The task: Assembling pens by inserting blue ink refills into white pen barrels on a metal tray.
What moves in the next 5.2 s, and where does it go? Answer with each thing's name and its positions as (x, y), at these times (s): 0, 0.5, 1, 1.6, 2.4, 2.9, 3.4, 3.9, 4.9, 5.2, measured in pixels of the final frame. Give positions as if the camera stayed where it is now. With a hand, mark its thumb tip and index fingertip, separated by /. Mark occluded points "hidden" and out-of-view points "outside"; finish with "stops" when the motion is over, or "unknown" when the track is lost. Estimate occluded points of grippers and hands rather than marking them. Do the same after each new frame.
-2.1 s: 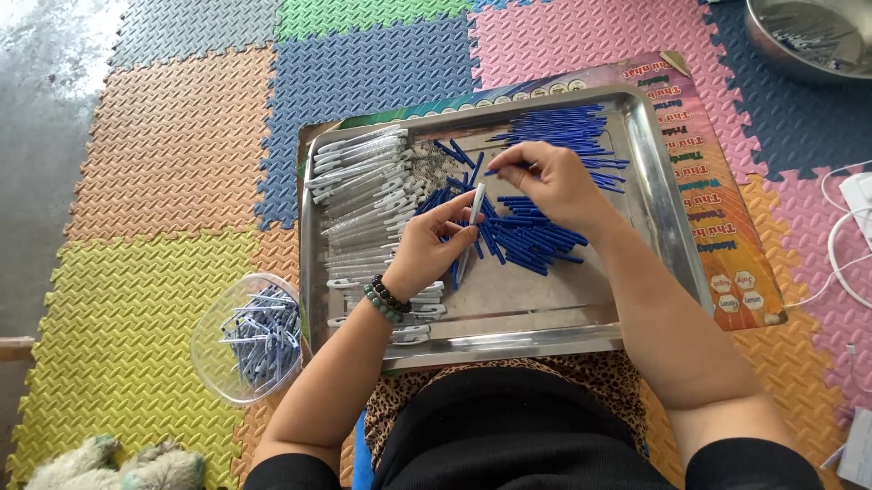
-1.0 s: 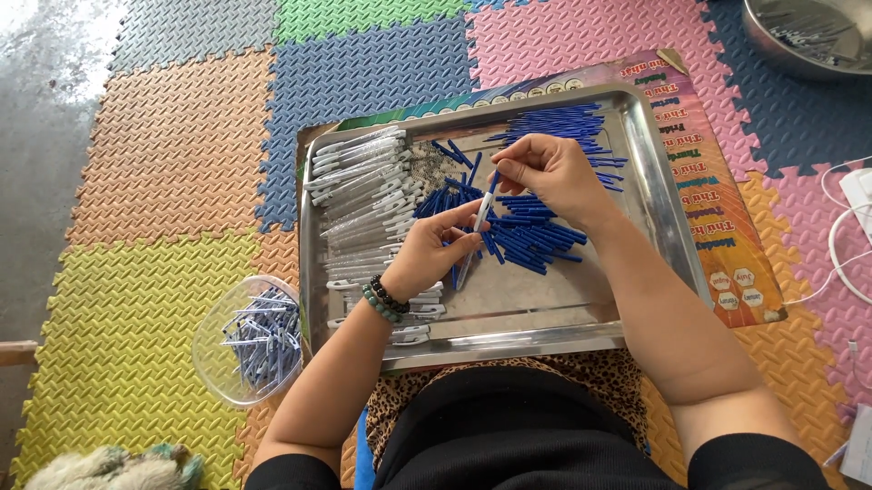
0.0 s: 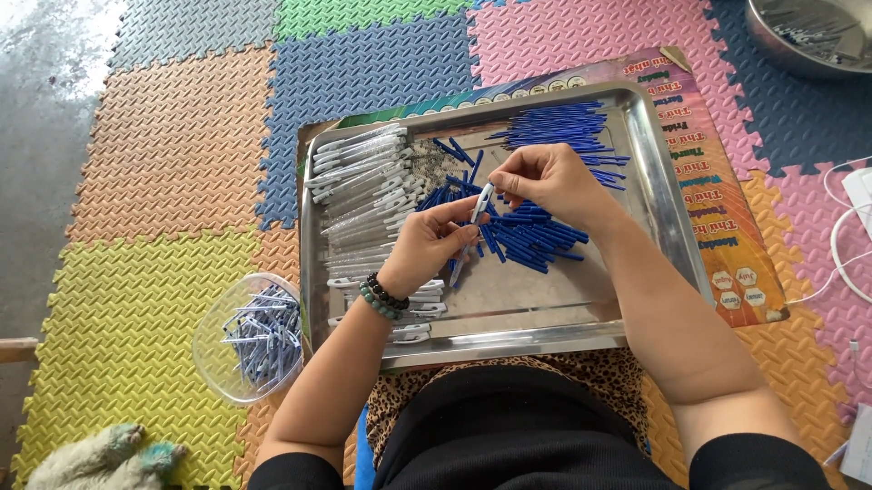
white pen barrel: (476, 223) (475, 223) (221, 244) hidden hidden hidden hidden hidden hidden hidden
white pen barrel: hidden hidden hidden hidden (406, 199) (463, 233) (462, 241) (463, 247) (465, 256) (469, 254)
blue ink refill: hidden hidden hidden hidden hidden hidden (553, 179) (514, 167) (490, 211) (473, 220)
left hand: (473, 230)/(476, 195) (475, 230)/(478, 197) (231, 262)/(219, 237) (297, 217)/(296, 200) (420, 202)/(416, 181) (469, 214)/(468, 193) (465, 216)/(464, 189) (463, 218)/(464, 193) (472, 233)/(477, 204) (471, 234)/(470, 197)
right hand: (496, 179)/(496, 184) (496, 178)/(490, 175) (490, 196)/(493, 195) (486, 193)/(493, 192) (478, 180)/(483, 164) (474, 192)/(476, 182) (552, 183)/(550, 181) (512, 167)/(508, 164) (510, 208)/(504, 194) (491, 188)/(473, 181)

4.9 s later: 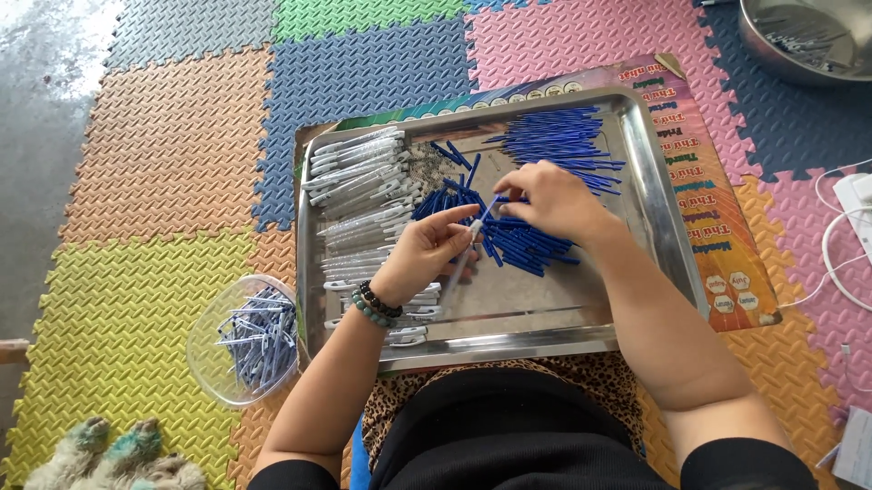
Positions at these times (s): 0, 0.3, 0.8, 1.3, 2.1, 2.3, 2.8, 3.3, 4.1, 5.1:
white pen barrel: (462, 259) (466, 257) (457, 244) (456, 246) (462, 247) (463, 250) (461, 247) (466, 222) (467, 223) (474, 230)
blue ink refill: (486, 214) (470, 223) hidden hidden hidden hidden hidden hidden hidden hidden
short blue pen plunger: hidden hidden hidden (473, 198) (481, 194) (480, 198) (478, 201) (490, 179) hidden hidden
left hand: (469, 236)/(474, 206) (468, 236)/(467, 199) (452, 215)/(455, 194) (463, 224)/(463, 202) (470, 231)/(473, 209) (469, 230)/(472, 211) (466, 226)/(470, 208) (460, 235)/(464, 215) (464, 239)/(467, 218) (470, 244)/(472, 224)
right hand: (506, 211)/(501, 196) (488, 191)/(470, 184) (494, 216)/(499, 211) (481, 198)/(473, 198) (487, 179)/(482, 176) (485, 185)/(482, 181) (482, 192)/(480, 192) (492, 171)/(493, 177) (492, 172)/(494, 180) (497, 173)/(502, 199)

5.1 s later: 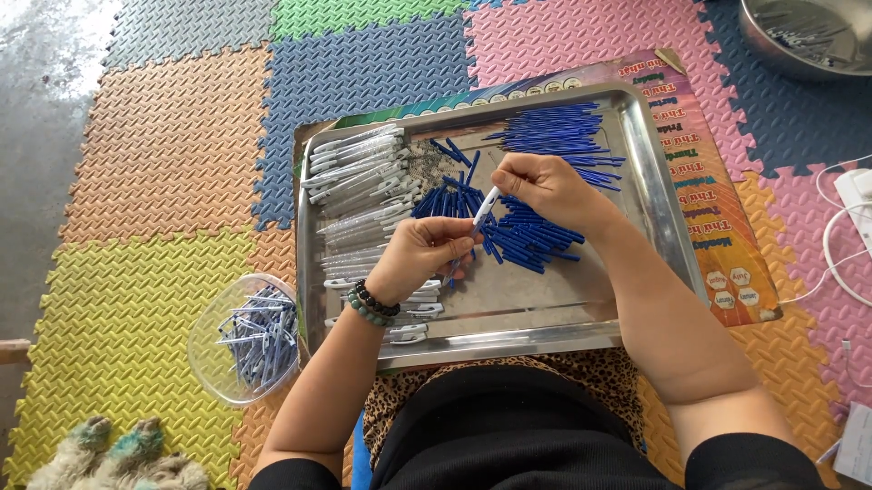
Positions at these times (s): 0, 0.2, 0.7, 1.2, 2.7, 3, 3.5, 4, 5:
white pen barrel: (474, 229) (472, 227) (225, 254) hidden hidden hidden hidden hidden hidden
left hand: (471, 243)/(472, 222) (469, 241)/(471, 221) (233, 276)/(223, 266) (308, 228)/(316, 218) (459, 213)/(464, 201) (459, 217)/(465, 203) (454, 211)/(464, 198) (453, 212)/(457, 197) (453, 209)/(461, 188)
right hand: (497, 171)/(502, 197) (497, 169)/(503, 198) (493, 158)/(498, 158) (501, 165)/(506, 160) (488, 167)/(484, 163) (486, 173)/(484, 169) (533, 165)/(533, 160) (543, 189)/(551, 175) (515, 150)/(509, 144)

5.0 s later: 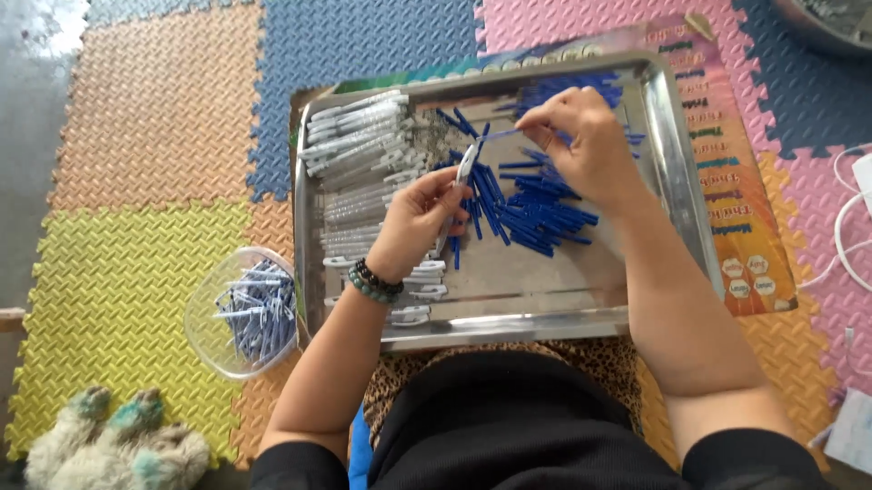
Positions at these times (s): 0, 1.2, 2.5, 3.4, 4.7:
white pen barrel: (456, 189) (470, 210) stops
left hand: (458, 194)/(466, 171) (473, 216)/(483, 203) (467, 213)/(472, 183) stops
right hand: (526, 132)/(520, 126) (516, 146)/(510, 145) (514, 124)/(518, 100) (507, 145)/(509, 133) (507, 142)/(504, 132)

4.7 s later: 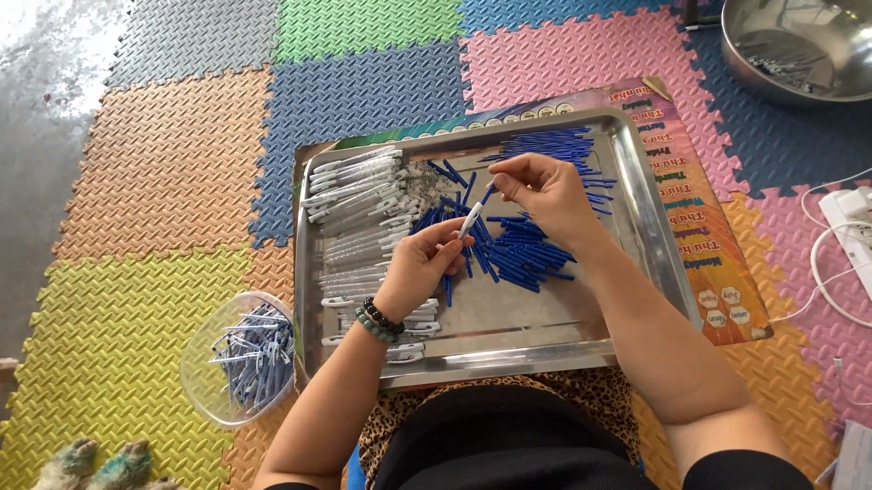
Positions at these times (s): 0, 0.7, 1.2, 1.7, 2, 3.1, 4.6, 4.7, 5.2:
white pen barrel: (459, 240) (460, 234) (459, 235) (287, 213) (214, 304) (227, 394) stops
white pen barrel: hidden hidden hidden hidden hidden hidden (452, 228) (451, 229) (380, 299)
pile of short blue pen plungers: (507, 250) (507, 250) (507, 250) (507, 250) (507, 250) (484, 249) (507, 240) stops
left hand: (457, 243)/(465, 218) (458, 242)/(466, 225) (459, 242)/(466, 226) (284, 228)/(283, 205) (214, 318)/(213, 308) (370, 251)/(370, 239) (451, 234)/(461, 219) (451, 233)/(459, 219) (387, 347)/(392, 285)
right hand: (496, 179)/(493, 170) (484, 192)/(481, 195) (486, 194)/(481, 189) (497, 218)/(501, 212) (515, 208)/(515, 206) (440, 235)/(442, 230) (481, 182)/(485, 170) (478, 186)/(483, 175) (532, 147)/(530, 137)

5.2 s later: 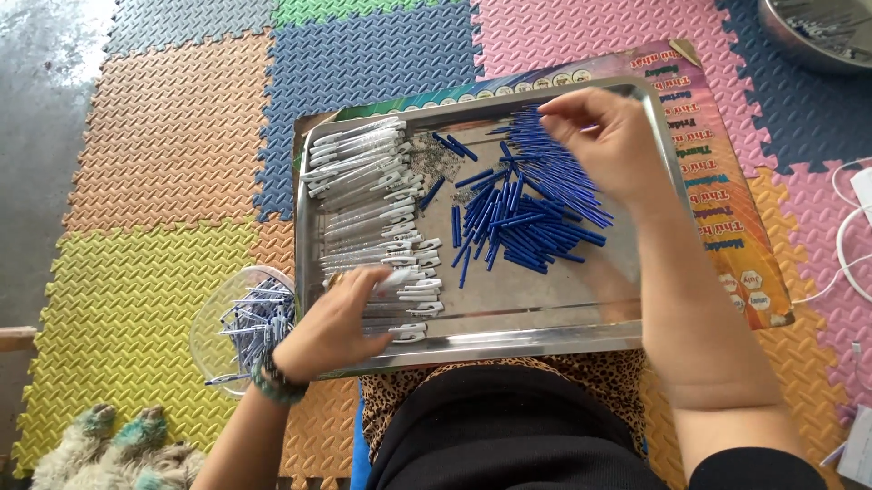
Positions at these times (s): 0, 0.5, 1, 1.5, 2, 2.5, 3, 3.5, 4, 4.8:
white pen barrel: (381, 286) (362, 251) (362, 232) (374, 246) (383, 242) (449, 207) (460, 231) (466, 239) (472, 237) (465, 231)
blue ink refill: hidden hidden hidden hidden hidden hidden (540, 124) (523, 156) (508, 172) hidden
pile of white pen barrels: (369, 225) (367, 203) (366, 193) stops
pile of short blue pen plungers: (518, 223) (518, 223) (518, 223) (503, 220) (485, 200) (509, 205) stops
pile of blue ink refills: (553, 162) (557, 152) (552, 140) stops
left hand: (389, 334)/(394, 272) (379, 291)/(365, 236) (385, 271)/(361, 225) (390, 280)/(374, 251) (408, 271)/(387, 251) (449, 201)/(447, 174) (459, 227)/(461, 190) (468, 241)/(474, 201) (473, 238)/(482, 198) (466, 232)/(468, 184)
right hand: (543, 125)/(542, 113) (592, 160)/(593, 154) (547, 163)/(547, 155) (531, 255)/(537, 227) (506, 209)/(506, 192) (595, 185)/(604, 184) (546, 122)/(557, 116) (566, 101)/(554, 110) (530, 114)/(530, 108) (523, 207)/(523, 203)

